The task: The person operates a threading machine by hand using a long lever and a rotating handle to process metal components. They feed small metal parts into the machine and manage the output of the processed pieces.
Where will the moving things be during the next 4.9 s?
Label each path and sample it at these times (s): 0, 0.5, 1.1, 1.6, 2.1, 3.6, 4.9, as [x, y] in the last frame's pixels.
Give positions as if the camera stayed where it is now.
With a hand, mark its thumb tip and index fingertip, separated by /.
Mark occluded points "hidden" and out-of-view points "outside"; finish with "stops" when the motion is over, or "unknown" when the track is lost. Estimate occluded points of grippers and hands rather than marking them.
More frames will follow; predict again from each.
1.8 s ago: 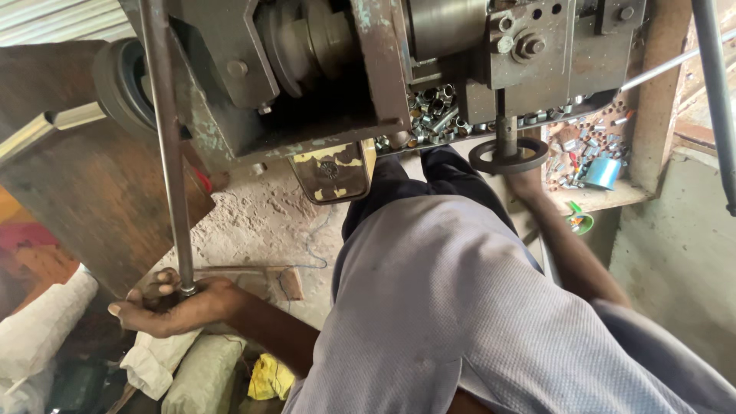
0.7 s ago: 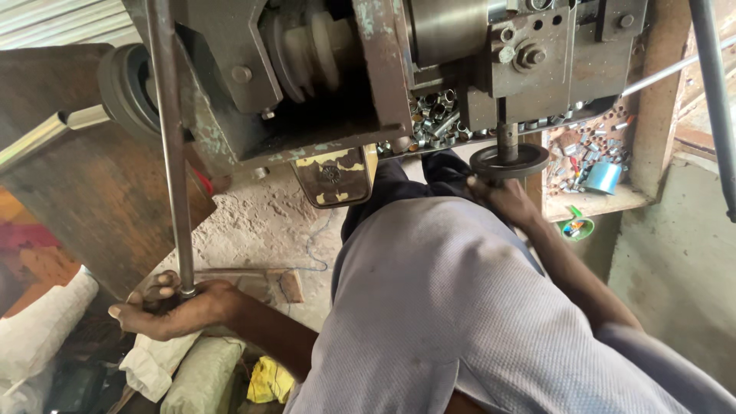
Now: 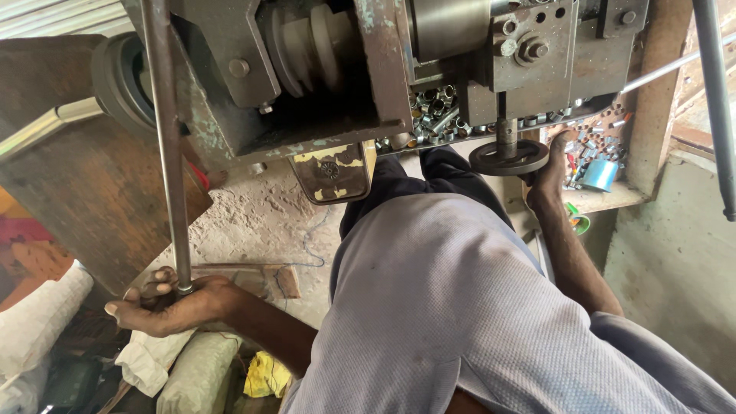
long steel lever: [169, 147] [172, 152] [194, 155] [172, 151] [171, 150] [179, 151] [172, 151]
left hand: [108, 313]/[137, 296] [112, 313]/[137, 296] [136, 314]/[155, 294] [109, 314]/[136, 295] [108, 316]/[134, 297] [121, 314]/[146, 296] [110, 314]/[140, 298]
right hand: [571, 138]/[522, 145] [485, 166]/[482, 184] [494, 159]/[491, 157] [522, 165]/[515, 155] [572, 140]/[522, 145] [495, 168]/[484, 163] [575, 136]/[521, 146]

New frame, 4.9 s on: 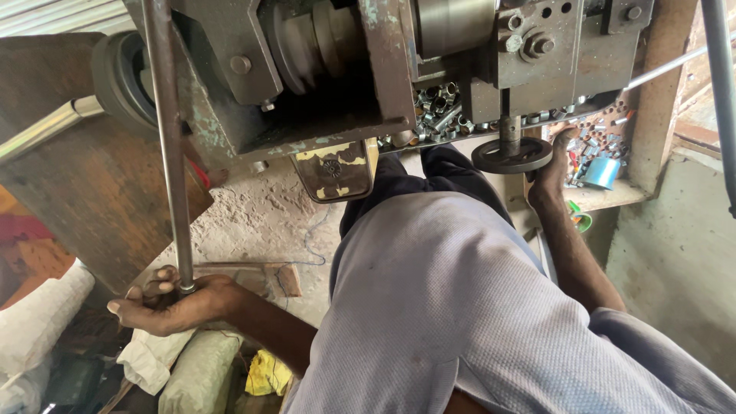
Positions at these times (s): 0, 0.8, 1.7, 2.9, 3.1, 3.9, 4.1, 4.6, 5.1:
right hand: [577, 134]/[523, 144] [484, 181]/[478, 178] [502, 174]/[493, 175] [475, 166]/[473, 170] [519, 182]/[505, 188] [519, 164]/[511, 154] [493, 177]/[484, 180] [574, 141]/[527, 146] [559, 149]/[523, 158]

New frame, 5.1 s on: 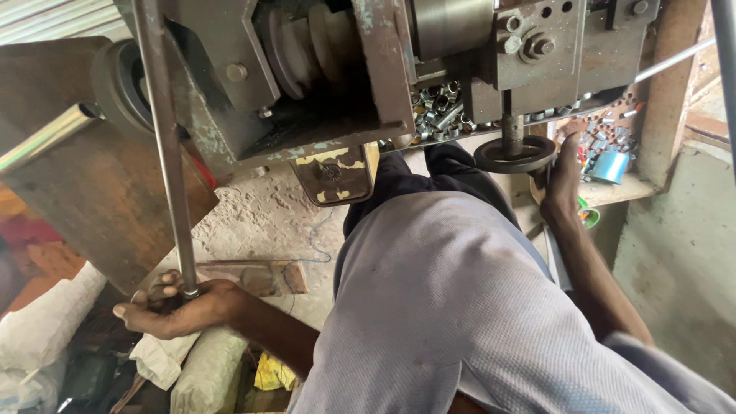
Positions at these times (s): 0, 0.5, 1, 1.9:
right hand: [565, 143]/[528, 152] [527, 177]/[512, 179] [483, 173]/[483, 170] [582, 135]/[531, 139]

